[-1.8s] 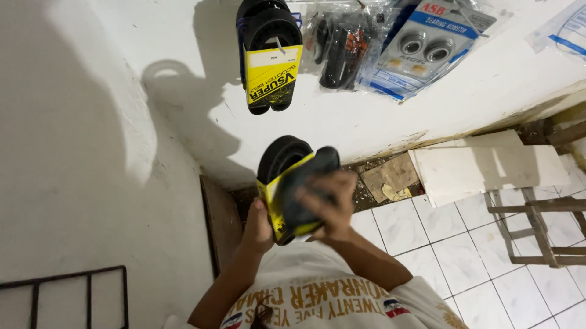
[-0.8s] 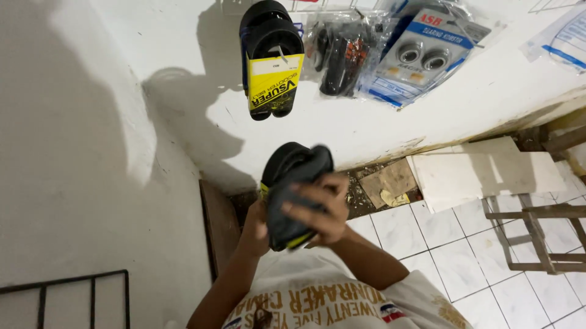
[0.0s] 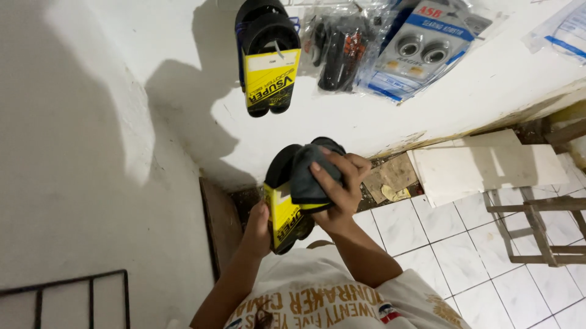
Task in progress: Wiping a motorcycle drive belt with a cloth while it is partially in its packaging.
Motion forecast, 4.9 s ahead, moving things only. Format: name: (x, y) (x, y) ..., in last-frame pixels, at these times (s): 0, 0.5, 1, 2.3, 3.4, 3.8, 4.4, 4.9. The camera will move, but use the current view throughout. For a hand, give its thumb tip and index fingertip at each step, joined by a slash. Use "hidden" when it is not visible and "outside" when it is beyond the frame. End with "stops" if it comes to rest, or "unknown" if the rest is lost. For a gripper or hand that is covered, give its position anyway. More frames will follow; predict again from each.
black drive belt in yellow sleeve: (288, 197) (292, 201) (278, 197) (283, 188) (294, 203) (282, 187) (302, 217) (269, 185)
dark gray and yellow cloth: (315, 174) (323, 171) (304, 218) (319, 207) (346, 192) (312, 217) (331, 187) (308, 213)
left hand: (262, 204)/(288, 193) (265, 208)/(292, 200) (297, 212)/(261, 163) (300, 218)/(260, 165) (297, 232)/(274, 178) (299, 215)/(258, 164) (307, 243)/(295, 189) (285, 213)/(243, 163)
right hand: (293, 201)/(307, 169) (304, 184)/(319, 159) (296, 235)/(294, 224) (299, 227)/(312, 205) (357, 208)/(332, 179) (299, 236)/(305, 212) (345, 191)/(317, 173) (296, 237)/(302, 206)

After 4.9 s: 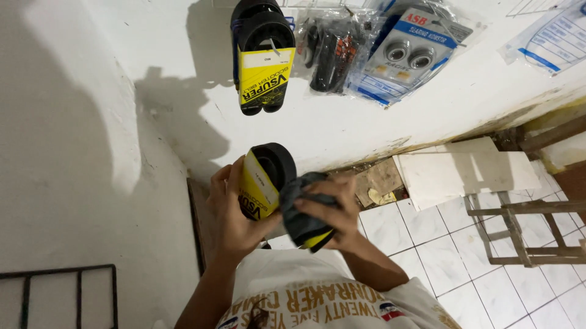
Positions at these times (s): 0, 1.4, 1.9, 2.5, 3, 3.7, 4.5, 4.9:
black drive belt in yellow sleeve: (266, 183) (263, 183) (278, 198) (278, 193) (280, 193) (278, 188) (276, 190) (245, 180)
dark gray and yellow cloth: (306, 210) (308, 211) (301, 195) (292, 204) (295, 201) (284, 221) (299, 200) (326, 187)
left hand: (282, 211)/(240, 160) (279, 216)/(252, 163) (264, 217)/(273, 215) (261, 214)/(278, 196) (265, 213)/(281, 202) (253, 203)/(275, 195) (249, 196)/(274, 188) (213, 183)/(249, 163)
right hand: (294, 234)/(300, 203) (305, 231)/(301, 198) (283, 214)/(291, 184) (275, 210)/(288, 184) (280, 217)/(293, 183) (273, 229)/(278, 204) (284, 209)/(291, 182) (319, 199)/(317, 180)

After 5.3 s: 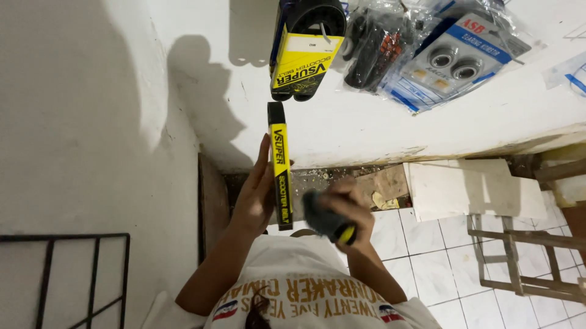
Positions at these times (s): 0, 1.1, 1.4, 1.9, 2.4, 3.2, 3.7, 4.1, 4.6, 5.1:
black drive belt in yellow sleeve: (280, 166) (302, 174) (283, 159) (291, 163) (287, 163) (283, 162) (261, 152) (304, 157) (300, 140) (283, 150)
dark gray and yellow cloth: (328, 217) (341, 168) (292, 206) (295, 192) (308, 170) (317, 166) (294, 193) (332, 186) (335, 170) (319, 172)
left hand: (271, 167)/(270, 142) (282, 196)/(277, 160) (255, 182)/(253, 150) (254, 185)/(259, 155) (252, 185)/(258, 157) (245, 173)/(262, 149) (218, 165)/(240, 138) (276, 177)/(284, 154) unknown
right hand: (323, 224)/(325, 195) (325, 174)/(343, 155) (278, 220)/(282, 203) (278, 209)/(282, 189) (280, 190)/(298, 163) (308, 183)/(317, 155) (280, 217)/(292, 177) (313, 199)/(329, 171) (316, 182)/(333, 150) (312, 184)/(322, 153)

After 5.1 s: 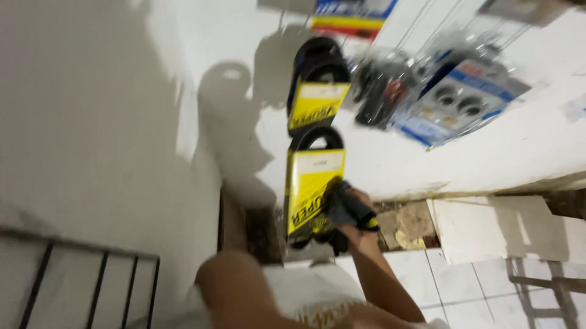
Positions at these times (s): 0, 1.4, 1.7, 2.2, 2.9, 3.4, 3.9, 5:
black drive belt in yellow sleeve: (314, 186) (334, 204) (314, 189) (310, 197) (296, 181) (321, 201) (320, 210) (298, 189)
dark gray and yellow cloth: (348, 209) (366, 192) (322, 226) (326, 206) (307, 206) (338, 207) (381, 186) (373, 223)
left hand: outside/(255, 322) (306, 222)/(329, 210) (281, 208)/(313, 202) (277, 217)/(299, 210) (275, 215)/(301, 208) (292, 237)/(311, 217) (286, 218)/(313, 217) (281, 216)/(298, 190)
right hand: (341, 220)/(351, 191) (349, 206)/(361, 179) (311, 230)/(311, 223) (296, 233)/(302, 213) (293, 224)/(286, 217) (305, 227)/(307, 221) (371, 205)/(382, 174) (389, 227)/(376, 190)

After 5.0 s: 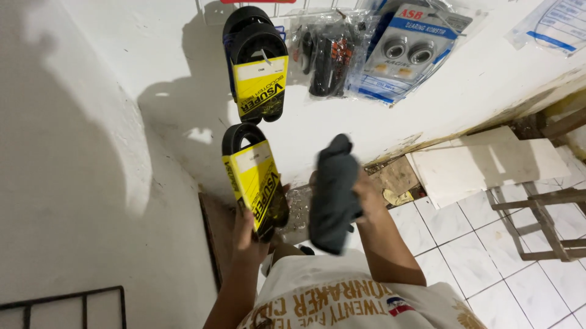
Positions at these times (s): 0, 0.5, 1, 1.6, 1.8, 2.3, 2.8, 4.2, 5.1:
black drive belt in yellow sleeve: (255, 181) (259, 182) (271, 185) (259, 177) (256, 176) (274, 185) (271, 185) (285, 198) (274, 196)
dark gray and yellow cloth: (333, 194) (286, 196) (298, 202) (292, 205) (295, 205) (287, 201) (282, 221) (310, 170) (285, 202)
left hand: (243, 212)/(257, 182) (284, 216)/(274, 190) (283, 227)/(274, 194) (279, 220)/(270, 189) (275, 216)/(265, 187) (265, 213)/(278, 196) (242, 209)/(269, 194) (261, 218)/(284, 202) (248, 221)/(273, 204)
right hand: (348, 194)/(330, 160) (302, 190)/(299, 181) (311, 178)/(311, 172) (297, 177)/(295, 176) (298, 190)/(298, 175) (285, 214)/(302, 199) (284, 230)/(287, 223) (315, 191)/(311, 167) (305, 204)/(302, 189)

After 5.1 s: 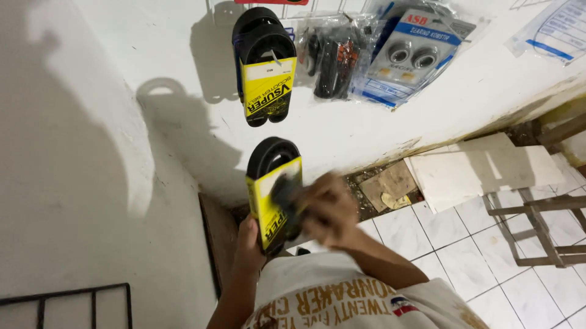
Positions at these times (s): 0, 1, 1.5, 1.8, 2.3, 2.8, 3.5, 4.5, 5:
black drive belt in yellow sleeve: (276, 194) (263, 186) (276, 191) (278, 196) (253, 184) (248, 183) (325, 237) (254, 174) (278, 177)
dark gray and yellow cloth: (287, 199) (278, 203) (347, 146) (321, 178) (292, 245) (282, 228) (298, 199) (282, 205) (290, 172)
left hand: (249, 219)/(274, 202) (241, 219)/(272, 203) (252, 212)/(291, 193) (263, 203)/(269, 178) (253, 196)/(249, 178) (256, 203)/(239, 176) (307, 250)/(306, 217) (246, 211)/(230, 188) (273, 210)/(265, 186)
right hand: (308, 201)/(305, 187) (297, 203)/(292, 189) (347, 141)/(352, 128) (330, 184)/(327, 161) (306, 252)/(291, 239) (299, 235)/(287, 225) (316, 190)/(298, 177) (293, 213)/(284, 202) (294, 195)/(290, 178)

